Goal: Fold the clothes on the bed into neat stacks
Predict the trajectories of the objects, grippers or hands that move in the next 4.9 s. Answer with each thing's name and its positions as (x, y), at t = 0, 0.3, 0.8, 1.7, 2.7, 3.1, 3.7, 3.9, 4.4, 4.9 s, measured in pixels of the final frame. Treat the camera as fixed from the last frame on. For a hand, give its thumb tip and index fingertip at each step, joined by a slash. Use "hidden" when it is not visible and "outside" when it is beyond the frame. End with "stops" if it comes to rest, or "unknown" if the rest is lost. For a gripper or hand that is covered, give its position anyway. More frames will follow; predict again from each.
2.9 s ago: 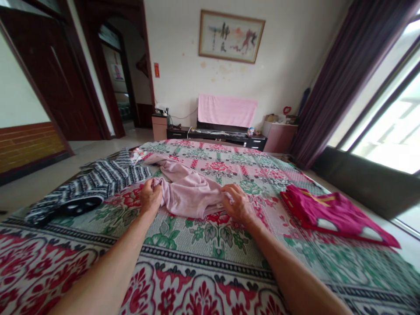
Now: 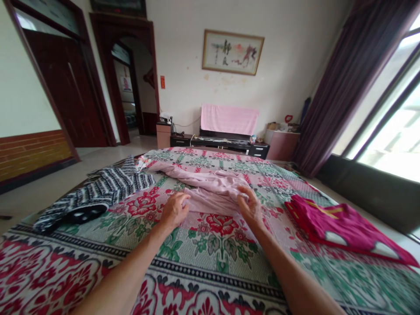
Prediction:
light pink garment: (210, 188) (211, 187) (213, 187) (226, 195) (225, 190) (217, 189) (215, 191) stops
left hand: (185, 204)/(190, 198) (187, 205)/(189, 206) (208, 220)/(210, 224) (186, 202)/(190, 201) (179, 178)/(181, 178) (178, 166)/(177, 167) (169, 192)/(159, 172) (171, 200)/(164, 177) (165, 178)/(162, 168) (167, 184)/(160, 173)
right hand: (240, 198)/(238, 191) (220, 211)/(218, 207) (228, 211)/(222, 203) (251, 198)/(245, 198) (224, 208)/(219, 205) stops

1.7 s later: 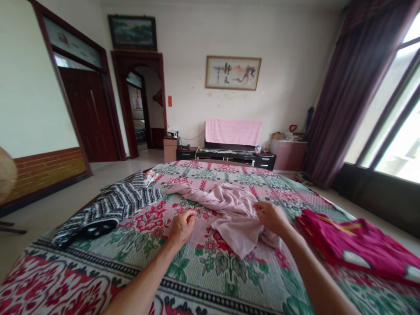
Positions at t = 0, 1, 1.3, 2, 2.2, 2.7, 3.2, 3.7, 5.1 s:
light pink garment: (232, 210) (232, 204) (223, 203) (221, 206) (222, 206) (223, 203) (224, 206) (223, 207) (219, 209)
left hand: (192, 216)/(197, 216) (185, 192)/(187, 192) (185, 180)/(183, 182) (176, 207)/(167, 187) (178, 215)/(171, 191) (172, 193)/(169, 182) (174, 198)/(167, 187) (168, 195)/(169, 196) (181, 212)/(187, 215)
right hand: (259, 212)/(252, 212) (231, 224)/(226, 220) (231, 223)/(226, 221) (231, 223)/(226, 221) (231, 223)/(226, 221) (231, 223)/(226, 221) (231, 223)/(226, 221) (231, 223)/(226, 221) (225, 223)/(221, 213)

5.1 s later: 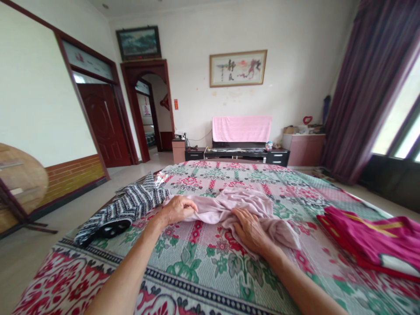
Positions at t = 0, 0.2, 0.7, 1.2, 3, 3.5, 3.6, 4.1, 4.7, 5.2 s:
light pink garment: (230, 208) (228, 209) (226, 215) (229, 217) (237, 214) (237, 211) stops
left hand: (190, 211)/(196, 214) (190, 221)/(195, 222) (178, 229)/(188, 226) (173, 221)/(178, 216) (173, 219)/(178, 216) (177, 218)/(176, 221) (177, 217)/(176, 219) (177, 218)/(178, 217) stops
right hand: (237, 222)/(231, 212) (237, 222)/(232, 217) (241, 229)/(236, 226) (241, 249)/(235, 243) unknown

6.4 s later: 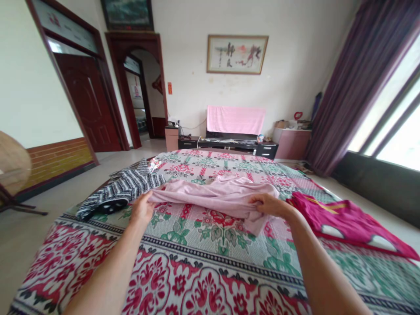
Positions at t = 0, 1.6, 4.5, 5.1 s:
left hand: (154, 191)/(151, 192) (155, 193)/(153, 192) (177, 192)/(176, 193) (177, 192)/(175, 193)
right hand: (260, 208)/(248, 207) (257, 184)/(254, 191) (264, 212)/(256, 207) (263, 214)/(268, 214)

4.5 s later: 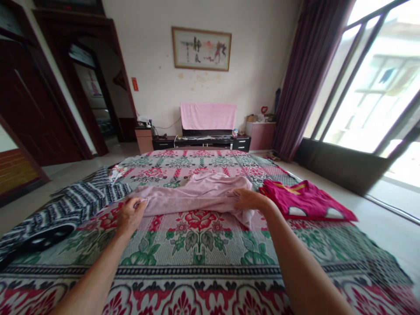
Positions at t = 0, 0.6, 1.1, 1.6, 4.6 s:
right hand: (239, 206)/(231, 202) (238, 208)/(242, 207) (239, 205)/(242, 205) unknown

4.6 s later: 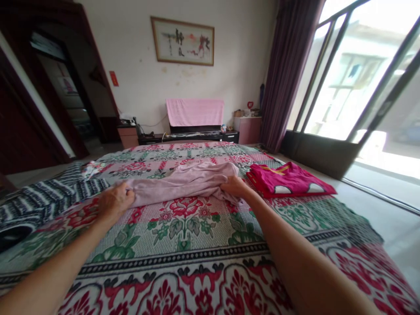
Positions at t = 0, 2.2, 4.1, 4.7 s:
left hand: (130, 191)/(127, 190) (114, 185)/(108, 185) (118, 186)/(113, 186) (118, 186)/(113, 186)
right hand: (222, 187)/(223, 188) (226, 193)/(225, 193) (231, 168)/(230, 174) (228, 167)/(225, 170)

